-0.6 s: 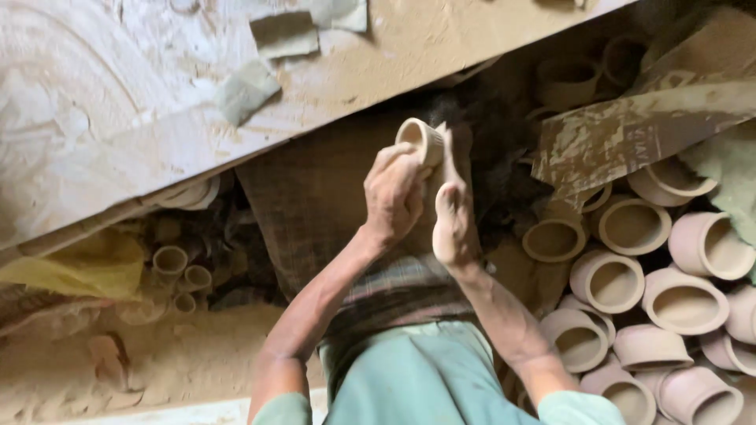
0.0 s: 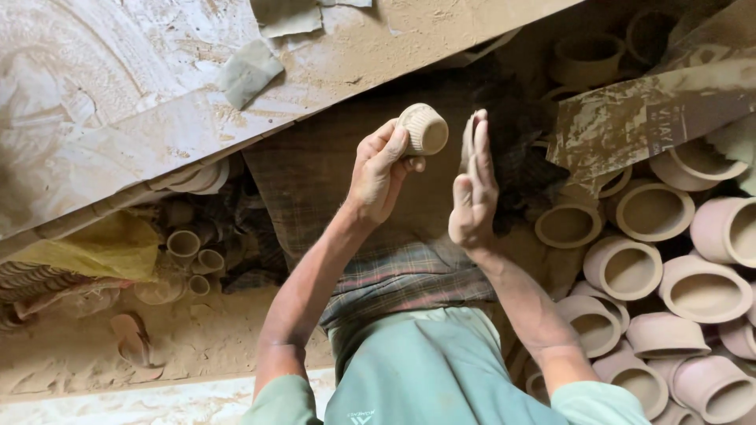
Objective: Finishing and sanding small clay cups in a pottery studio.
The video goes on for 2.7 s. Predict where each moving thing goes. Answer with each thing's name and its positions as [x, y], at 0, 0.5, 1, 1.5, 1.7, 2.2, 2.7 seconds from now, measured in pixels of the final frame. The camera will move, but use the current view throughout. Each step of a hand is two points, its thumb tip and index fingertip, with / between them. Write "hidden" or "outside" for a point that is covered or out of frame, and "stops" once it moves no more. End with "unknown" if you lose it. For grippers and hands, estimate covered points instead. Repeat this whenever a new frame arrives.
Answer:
small ribbed clay cup: [423, 130] [431, 130] [430, 147] [426, 140] [419, 130] [416, 123] [403, 116]
piece of sandpaper: [468, 142] [452, 120] [444, 119] [465, 135] [460, 139] [437, 126] [423, 121]
left hand: [402, 128]/[423, 121] [435, 151]/[432, 155] [430, 155]/[434, 147] [405, 137]/[428, 126] [407, 134]/[426, 133] [405, 129]/[419, 129] [395, 120]/[411, 121]
right hand: [467, 171]/[479, 120] [464, 161]/[464, 96] [468, 141]/[452, 87] [463, 176]/[471, 129] [429, 176]/[440, 127] [431, 163]/[439, 104] [423, 161]/[427, 104]

